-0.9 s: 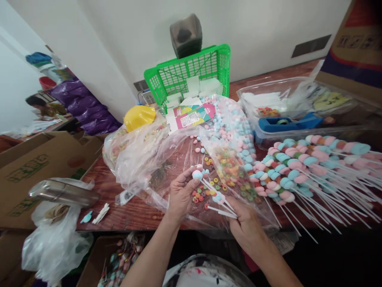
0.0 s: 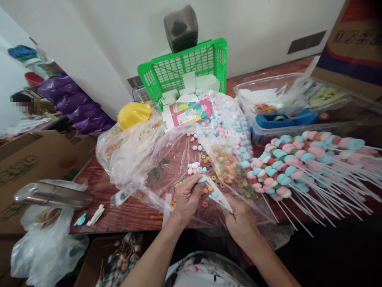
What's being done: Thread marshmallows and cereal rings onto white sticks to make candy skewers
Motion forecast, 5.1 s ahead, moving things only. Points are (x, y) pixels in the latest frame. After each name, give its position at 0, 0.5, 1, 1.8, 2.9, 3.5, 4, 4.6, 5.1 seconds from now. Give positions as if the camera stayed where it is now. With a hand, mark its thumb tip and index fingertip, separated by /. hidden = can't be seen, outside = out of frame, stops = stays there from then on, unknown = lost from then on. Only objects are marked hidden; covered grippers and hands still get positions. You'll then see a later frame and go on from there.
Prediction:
bunch of white sticks: (223, 201) (222, 196) (257, 193) (251, 190) (226, 199) (227, 200) (226, 200) (250, 191) (241, 192)
marshmallow and cereal skewer: (213, 193) (215, 191) (242, 179) (237, 179) (216, 192) (215, 194) (215, 197) (232, 183) (226, 184)
pale pink marshmallow: (201, 179) (220, 175) (240, 171) (235, 171) (213, 187) (211, 190) (215, 194) (230, 177) (224, 179)
yellow cereal ring: hidden hidden hidden hidden (208, 184) (207, 185) (212, 190) (227, 171) (220, 173)
left hand: (203, 184)/(204, 175) (211, 192)/(215, 185) (209, 181)/(211, 184) (215, 180)/(217, 183) (206, 182)/(206, 172) (208, 186)/(213, 185) (212, 191)/(219, 189) (203, 170)/(204, 169) (202, 175)/(204, 174)
right hand: (225, 204)/(215, 203) (223, 202)/(214, 200) (242, 189)/(242, 201) (242, 192)/(234, 186) (224, 201)/(216, 204) (226, 205)/(219, 208) (222, 207)/(217, 211) (236, 193)/(231, 190) (233, 198)/(233, 207)

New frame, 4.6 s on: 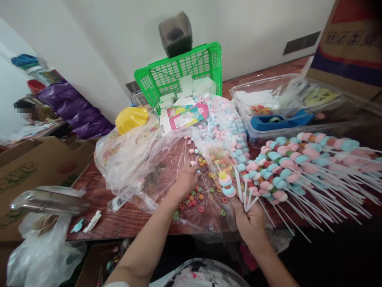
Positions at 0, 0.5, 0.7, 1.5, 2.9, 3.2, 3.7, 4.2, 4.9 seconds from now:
bunch of white sticks: (245, 195) (237, 196) (234, 196) (236, 196) (235, 198) (226, 207) (224, 208) (221, 211) (221, 204)
marshmallow and cereal skewer: (227, 187) (222, 188) (219, 188) (220, 188) (219, 189) (212, 196) (211, 196) stops
pale pink marshmallow: (226, 182) (220, 183) (217, 183) (218, 183) (217, 185) (209, 192) stops
yellow cereal ring: (223, 175) (217, 177) (214, 178) (214, 177) (212, 179) (204, 187) stops
left hand: (200, 173)/(201, 173) (199, 179)/(202, 178) (197, 178)/(200, 178) (204, 185)/(206, 188) (199, 186)/(201, 181) (193, 178)/(188, 170) (192, 178)/(187, 170) (192, 183)/(194, 178) (196, 186)/(192, 172)
right hand: (231, 198)/(227, 194) (229, 203)/(229, 212) (227, 202)/(222, 205) (229, 204)/(232, 215) (228, 205)/(226, 213) (224, 210)/(216, 210) (224, 210)/(214, 208) (223, 210)/(214, 210) (221, 209)/(211, 206)

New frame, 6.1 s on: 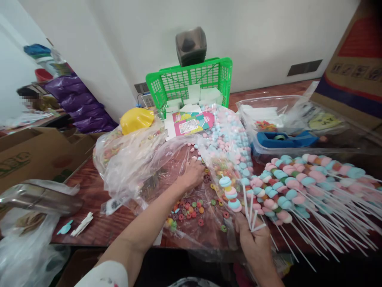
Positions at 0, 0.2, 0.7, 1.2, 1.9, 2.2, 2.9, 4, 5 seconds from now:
bunch of white sticks: (251, 214) (251, 212) (232, 219) (224, 232) (224, 235) (222, 233) (237, 210) (231, 223) (230, 225)
marshmallow and cereal skewer: (231, 195) (231, 194) (217, 201) (211, 206) (213, 208) (210, 207) (221, 199) (213, 205) (212, 206)
pale pink marshmallow: (230, 193) (231, 193) (216, 200) (211, 205) (211, 205) (209, 205) (220, 197) (211, 203) (211, 203)
yellow cereal ring: (228, 187) (228, 188) (212, 196) (207, 200) (208, 200) (205, 200) (217, 193) (207, 198) (208, 197)
blue marshmallow: (225, 182) (226, 182) (208, 190) (202, 196) (204, 196) (201, 196) (213, 186) (202, 185) (207, 191)
orange cereal ring: hidden hidden (198, 183) (197, 189) (200, 191) (197, 192) hidden hidden hidden
right hand: (237, 215)/(235, 220) (237, 216)/(231, 214) (229, 221)/(220, 214) (225, 224)/(217, 217) (225, 227)/(215, 224) (222, 227)/(212, 222) (229, 220)/(222, 210) (223, 225)/(213, 219) (221, 226)/(212, 220)

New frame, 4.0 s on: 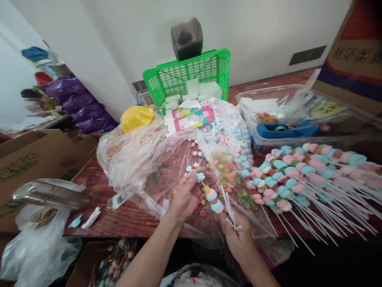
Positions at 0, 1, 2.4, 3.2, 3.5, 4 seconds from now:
bunch of white sticks: (230, 212) (229, 214) (241, 213) (311, 174) (341, 158) hidden
marshmallow and cereal skewer: (212, 196) (212, 197) (216, 192) (310, 164) hidden hidden
blue marshmallow: (201, 177) (206, 183) (209, 179) hidden hidden hidden
left hand: (199, 174)/(205, 169) (205, 177)/(209, 180) (218, 197)/(219, 180) (195, 181)/(190, 162) (194, 197)/(193, 180) (182, 170)/(186, 172)
right hand: (222, 214)/(213, 209) (221, 215)/(212, 210) (227, 211)/(218, 207) (324, 189)/(306, 177) (368, 176)/(354, 165) unknown

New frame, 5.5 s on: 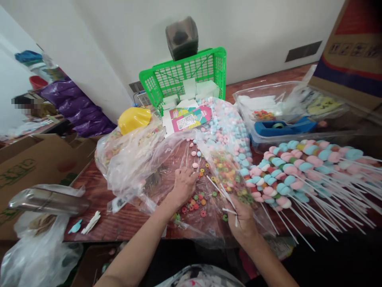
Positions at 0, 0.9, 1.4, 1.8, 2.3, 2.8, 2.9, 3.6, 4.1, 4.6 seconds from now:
bunch of white sticks: (227, 200) (223, 216) (222, 216) (216, 217) (223, 213) (243, 197) (243, 197) (247, 200) (243, 198) (242, 200)
white skewer stick: (216, 187) (214, 199) (214, 203) (212, 202) (216, 207) (230, 189) stops
pale blue marshmallow: hidden (198, 180) (200, 184) (200, 183) (214, 182) (227, 182) (226, 181) (228, 182) (226, 182) (225, 183)
left hand: (195, 179)/(199, 177) (200, 185)/(195, 176) (200, 190)/(202, 185) (201, 186)/(195, 170) (205, 200)/(218, 190) (204, 172)/(208, 171) (203, 174)/(207, 174) (209, 174)/(211, 175) (204, 172)/(207, 174) (206, 178)/(211, 182)
right hand: (228, 202)/(220, 194) (232, 218)/(218, 211) (228, 218)/(220, 226) (223, 219)/(213, 221) (224, 217)/(213, 217) (233, 202)/(227, 198) (232, 202)/(227, 198) (236, 205)/(230, 203) (234, 205)/(228, 199) (234, 205)/(229, 207)

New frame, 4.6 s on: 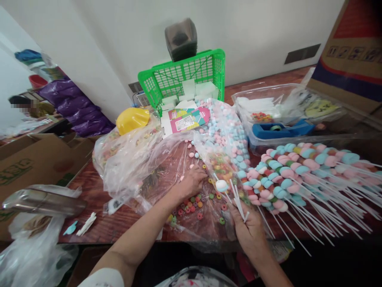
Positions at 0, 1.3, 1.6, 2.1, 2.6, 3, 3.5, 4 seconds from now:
bunch of white sticks: (238, 203) (220, 224) (218, 222) (225, 207) (223, 211) (223, 215) (218, 221) (219, 220)
white skewer stick: (225, 192) (211, 207) (212, 212) (217, 204) (216, 205) stops
pale blue marshmallow: (221, 186) (210, 203) (212, 212) (217, 204) (216, 205) stops
pink marshmallow: hidden (183, 183) (183, 183) (185, 182) (186, 183) (186, 183) (188, 183) (192, 186)
left hand: (203, 180)/(208, 184) (206, 200)/(197, 178) (209, 208)/(202, 186) (184, 179)/(188, 179) (185, 185)/(192, 185) (185, 187)/(194, 183) (189, 184)/(190, 175) (192, 187)/(193, 177)
right hand: (230, 208)/(226, 210) (225, 223)/(211, 217) (224, 222)/(212, 219) (221, 214)/(219, 220) (222, 215)/(214, 210) (224, 217)/(214, 212) (226, 220)/(213, 214) (228, 219)/(215, 213)

